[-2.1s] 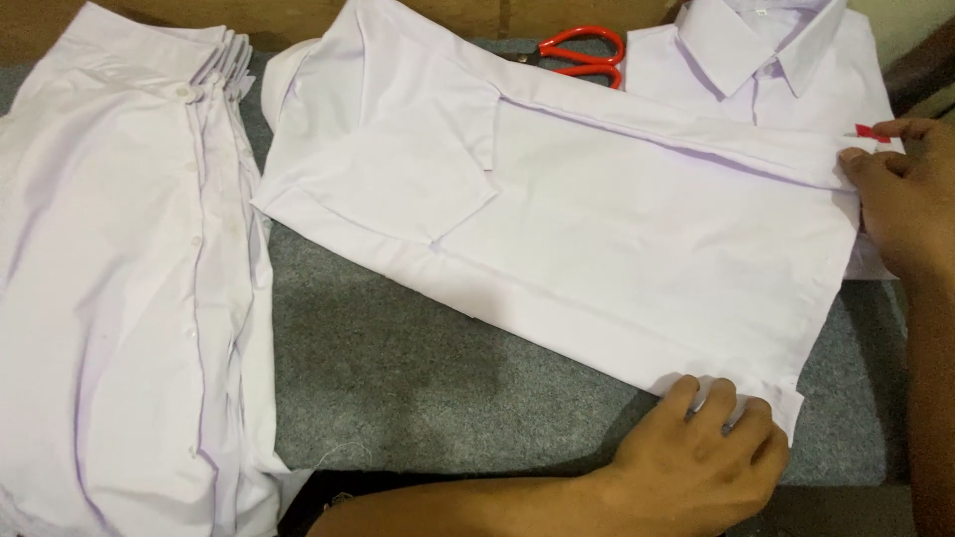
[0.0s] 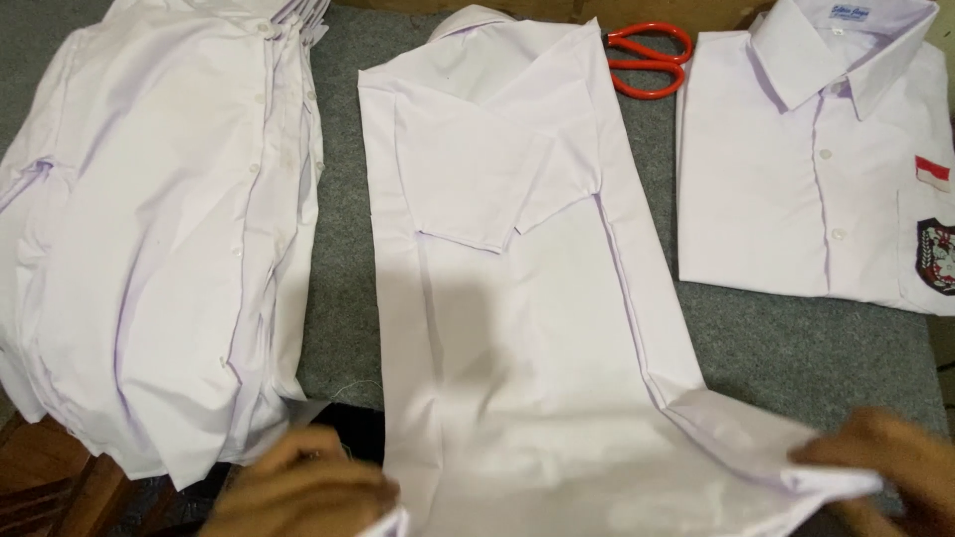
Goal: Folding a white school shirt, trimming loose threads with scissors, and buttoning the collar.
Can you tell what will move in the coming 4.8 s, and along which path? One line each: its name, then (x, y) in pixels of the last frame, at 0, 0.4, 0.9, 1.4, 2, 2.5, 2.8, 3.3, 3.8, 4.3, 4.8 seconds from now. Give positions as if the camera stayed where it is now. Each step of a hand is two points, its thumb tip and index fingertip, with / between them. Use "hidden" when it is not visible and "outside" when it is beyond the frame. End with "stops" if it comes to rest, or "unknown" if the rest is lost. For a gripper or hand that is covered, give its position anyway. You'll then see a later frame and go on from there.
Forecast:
white school shirt: (522, 298) (520, 170) (502, 155) (507, 159) (504, 148) (508, 151) (508, 155) (505, 161) (504, 163) (504, 169) (501, 179)
left hand: (373, 536)/(387, 492) (333, 55)/(349, 57) (355, 62)/(353, 74) (372, 82)/(349, 78) (356, 257)/(369, 234) (392, 266)/(390, 302) (399, 274)/(387, 315) (411, 294)/(387, 323) (424, 106)/(405, 83) (456, 45)/(455, 48) (480, 58)/(481, 45)
right hand: (821, 452)/(795, 415) (672, 26)/(676, 24) (589, 13)/(582, 8) (599, 32)/(610, 35) (650, 180)/(653, 196) (664, 224)/(676, 241) (662, 224)/(673, 213) (658, 236)/(665, 228) (555, 178)/(563, 183) (493, 102)/(500, 110) (493, 111)/(502, 114)

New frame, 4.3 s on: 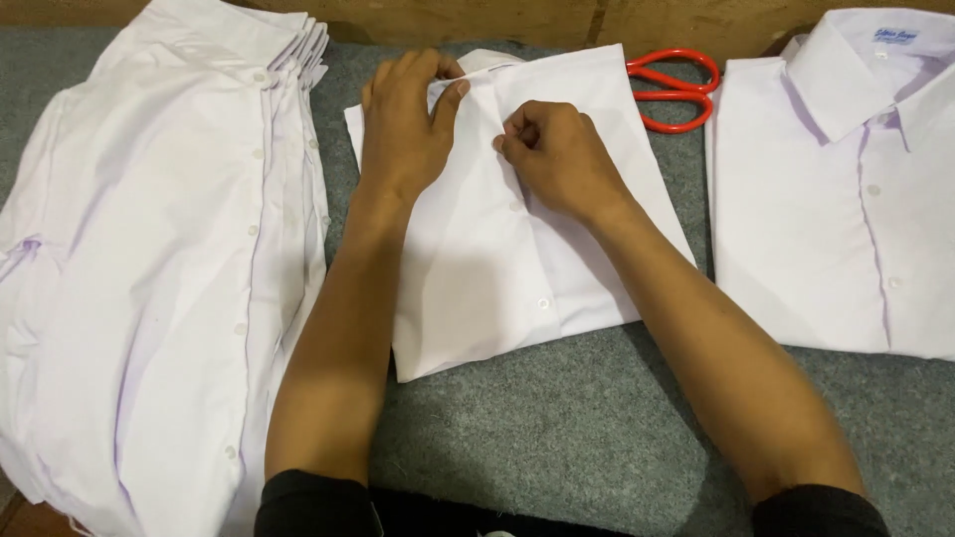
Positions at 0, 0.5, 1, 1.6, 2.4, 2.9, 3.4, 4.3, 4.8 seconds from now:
red-handled scissors: (657, 87) (657, 87) (657, 87) (657, 87) (657, 87) (657, 87) (658, 100) (661, 116) (660, 119)
left hand: (459, 86)/(458, 90) (485, 99)/(485, 84) (488, 93)/(497, 94) (475, 101)/(484, 51) (474, 97)/(472, 58) (463, 110)/(477, 105) (471, 103)/(469, 94) (470, 98)/(457, 87) (470, 94)/(457, 83)
right hand: (500, 144)/(509, 152) (501, 151)/(510, 153) (501, 152)/(509, 150) (510, 91)/(499, 86) (496, 87)/(494, 100) (499, 91)/(492, 103) unknown

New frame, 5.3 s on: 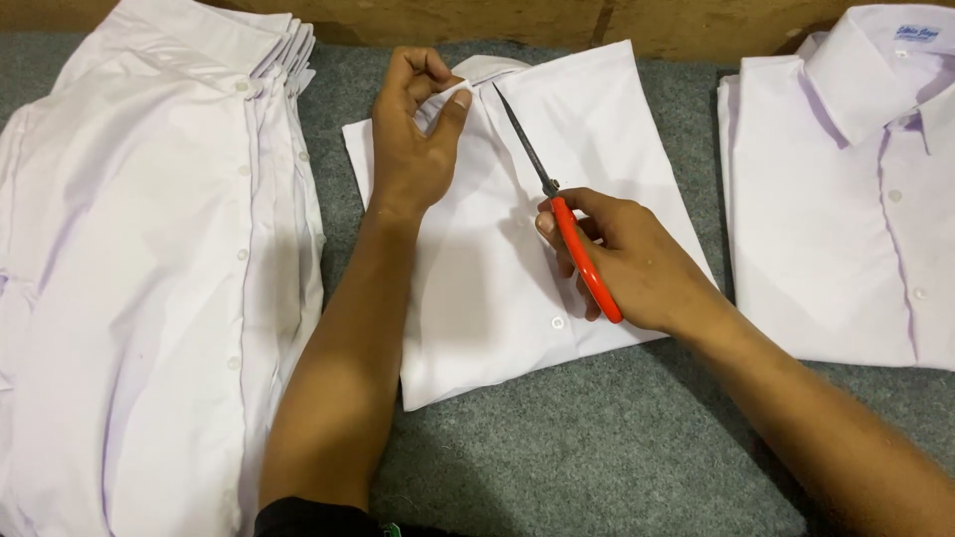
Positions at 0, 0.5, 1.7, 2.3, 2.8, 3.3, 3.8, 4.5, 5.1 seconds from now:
red-handled scissors: (557, 201) (538, 209) (542, 210) (544, 211) (544, 214) (540, 215) (539, 216) (536, 218) (531, 223)
right hand: (539, 217)/(537, 237) (522, 228)/(536, 257) (524, 223)/(518, 249) (532, 216)/(509, 242) (531, 217)/(509, 245) (528, 221)/(510, 248) (526, 224)/(510, 248) (518, 232)/(510, 255) (515, 235)/(513, 258)

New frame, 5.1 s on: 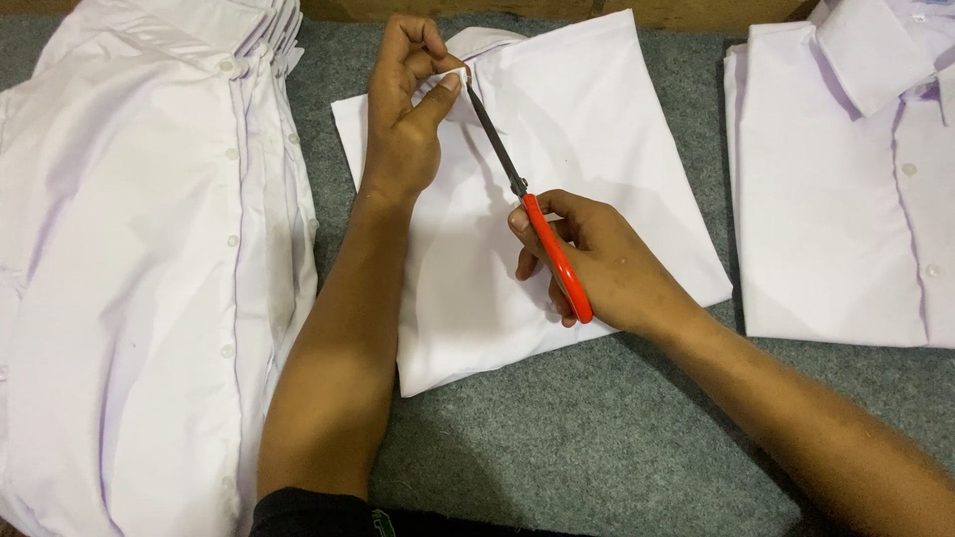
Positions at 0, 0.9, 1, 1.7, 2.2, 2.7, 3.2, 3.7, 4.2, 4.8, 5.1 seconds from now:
white school shirt: (501, 206) (501, 205) (501, 204) (503, 203) (504, 203) (505, 203) (504, 204) (517, 204) stops
red-handled scissors: (528, 201) (528, 205) (528, 205) (527, 204) (527, 202) (528, 202) (528, 203) (585, 160) (729, 97) (580, 164) (591, 170)
left hand: (453, 80)/(440, 58) (447, 83)/(435, 59) (449, 85)/(436, 61) (458, 86)/(443, 59) (461, 82)/(445, 58) (465, 86)/(447, 60) (466, 86)/(449, 61) (460, 80)/(446, 57) (467, 71)/(477, 69) (460, 49)/(468, 48) (460, 56)/(470, 49)
right hand: (510, 214)/(509, 238) (512, 219)/(511, 233) (511, 218)/(510, 233) (510, 216)/(513, 227) (511, 217)/(513, 228) (511, 215)/(510, 231) (511, 217)/(509, 237) (567, 167)/(542, 182) (777, 52)/(677, 84) (566, 183)/(558, 183) (603, 147)/(543, 195)

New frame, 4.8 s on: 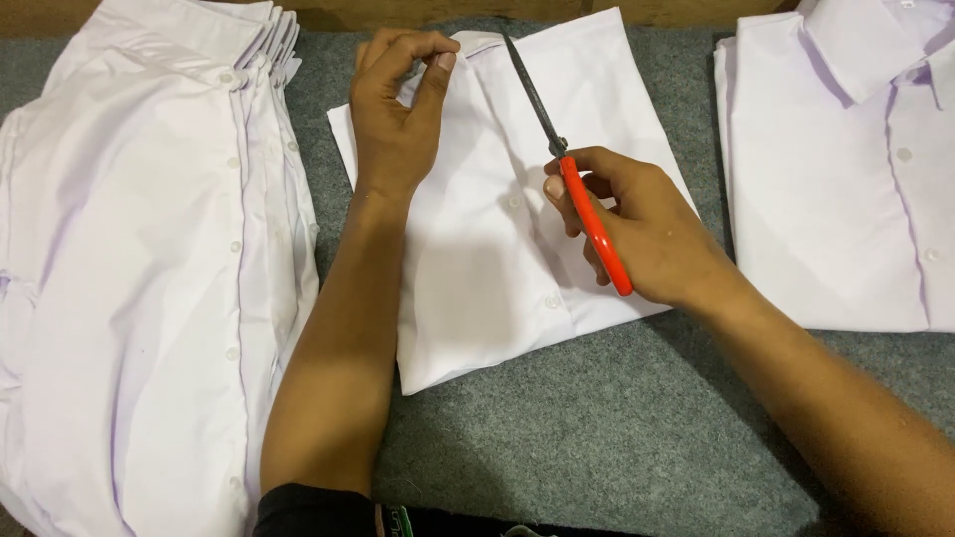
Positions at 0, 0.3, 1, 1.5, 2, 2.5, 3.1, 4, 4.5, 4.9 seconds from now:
red-handled scissors: (566, 161) (576, 166) (576, 169) (571, 167) (578, 158) (569, 157) (567, 154) (737, 57) stops
left hand: (446, 54)/(454, 53) (446, 61)/(456, 54) (463, 72)/(478, 65) (454, 65)/(464, 72) (452, 70)/(467, 75) (453, 70)/(465, 73) (455, 70)/(465, 74) (490, 83)/(521, 93) (509, 98)/(532, 97) (493, 94)/(520, 110)
right hand: (552, 179)/(546, 181) (586, 143)/(532, 192) (562, 186)/(577, 186) (564, 199)/(582, 164) (573, 185)/(598, 127) (583, 179)/(588, 118) (572, 175)/(586, 116) (723, 65)/(746, 113) (730, 70)/(780, 111) (730, 70)/(762, 112)

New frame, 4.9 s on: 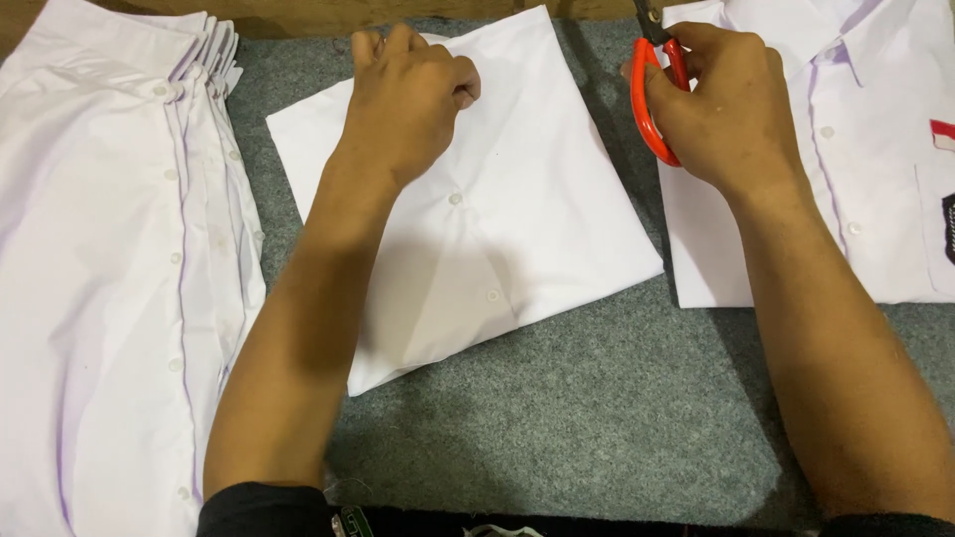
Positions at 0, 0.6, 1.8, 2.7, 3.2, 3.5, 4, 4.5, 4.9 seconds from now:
red-handled scissors: (655, 45) (712, 37) (710, 31) (647, 99) (562, 223) (559, 233) (550, 253) stops
left hand: (431, 93)/(459, 107) (479, 36)/(493, 34) (542, 40)/(568, 25) (430, 249)/(422, 178) (436, 194)/(451, 187) (434, 189)/(440, 192) (431, 199)/(439, 187) (433, 192)/(439, 196) (433, 191)/(439, 195)
right hand: (649, 59)/(681, 98) (715, 38)/(695, 24) (685, 29)/(681, 51) (642, 117)/(655, 94) (569, 259)/(566, 203) (570, 268)/(566, 219) (552, 284)/(551, 231) (550, 278)/(551, 223) (553, 277)/(552, 223)

